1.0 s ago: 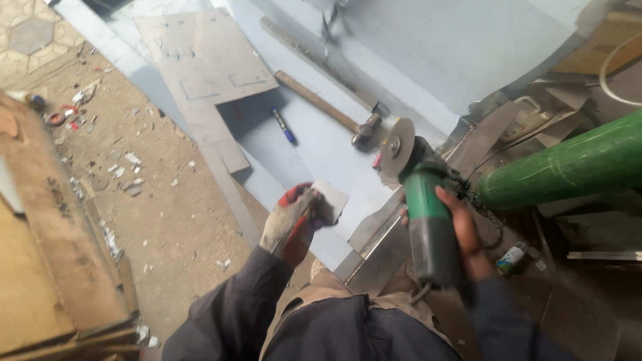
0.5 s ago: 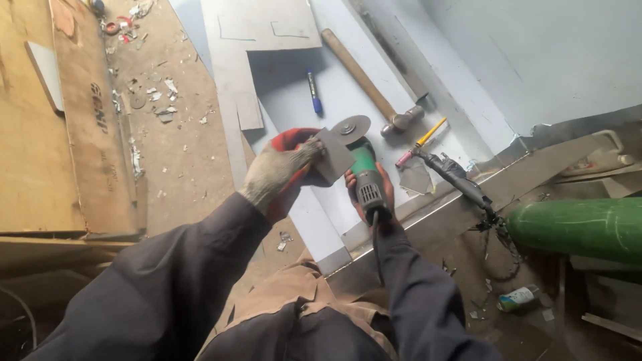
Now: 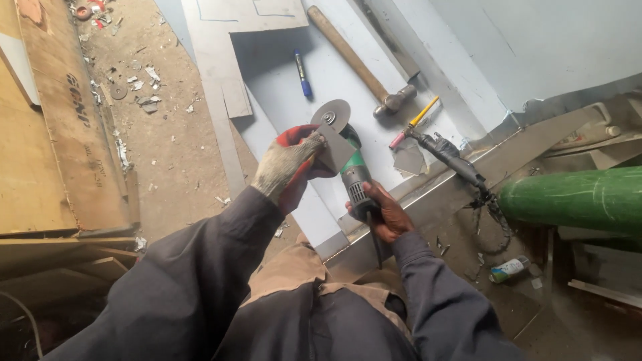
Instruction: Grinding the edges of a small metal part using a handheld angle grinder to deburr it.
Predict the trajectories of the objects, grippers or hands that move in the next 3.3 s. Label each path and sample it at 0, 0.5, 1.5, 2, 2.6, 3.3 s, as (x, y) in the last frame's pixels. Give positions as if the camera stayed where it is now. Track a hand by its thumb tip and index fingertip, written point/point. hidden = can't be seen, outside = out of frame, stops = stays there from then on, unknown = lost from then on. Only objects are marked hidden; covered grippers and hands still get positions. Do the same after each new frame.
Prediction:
green and black angle grinder: (351, 162) (352, 165) (330, 171) (336, 169) stops
small square metal plate: (334, 148) (337, 147) (330, 151) (348, 161) (362, 155) (376, 118)
left hand: (324, 135)/(324, 127) (326, 130)/(329, 120) (316, 138)/(319, 129) (343, 162)/(346, 145) (355, 145)/(357, 145) (365, 114)/(367, 108)
right hand: (367, 181)/(358, 182) (347, 202)/(361, 180) (347, 213)/(350, 176) (371, 199)/(374, 178) (413, 208)/(412, 196) (462, 173)/(462, 162)

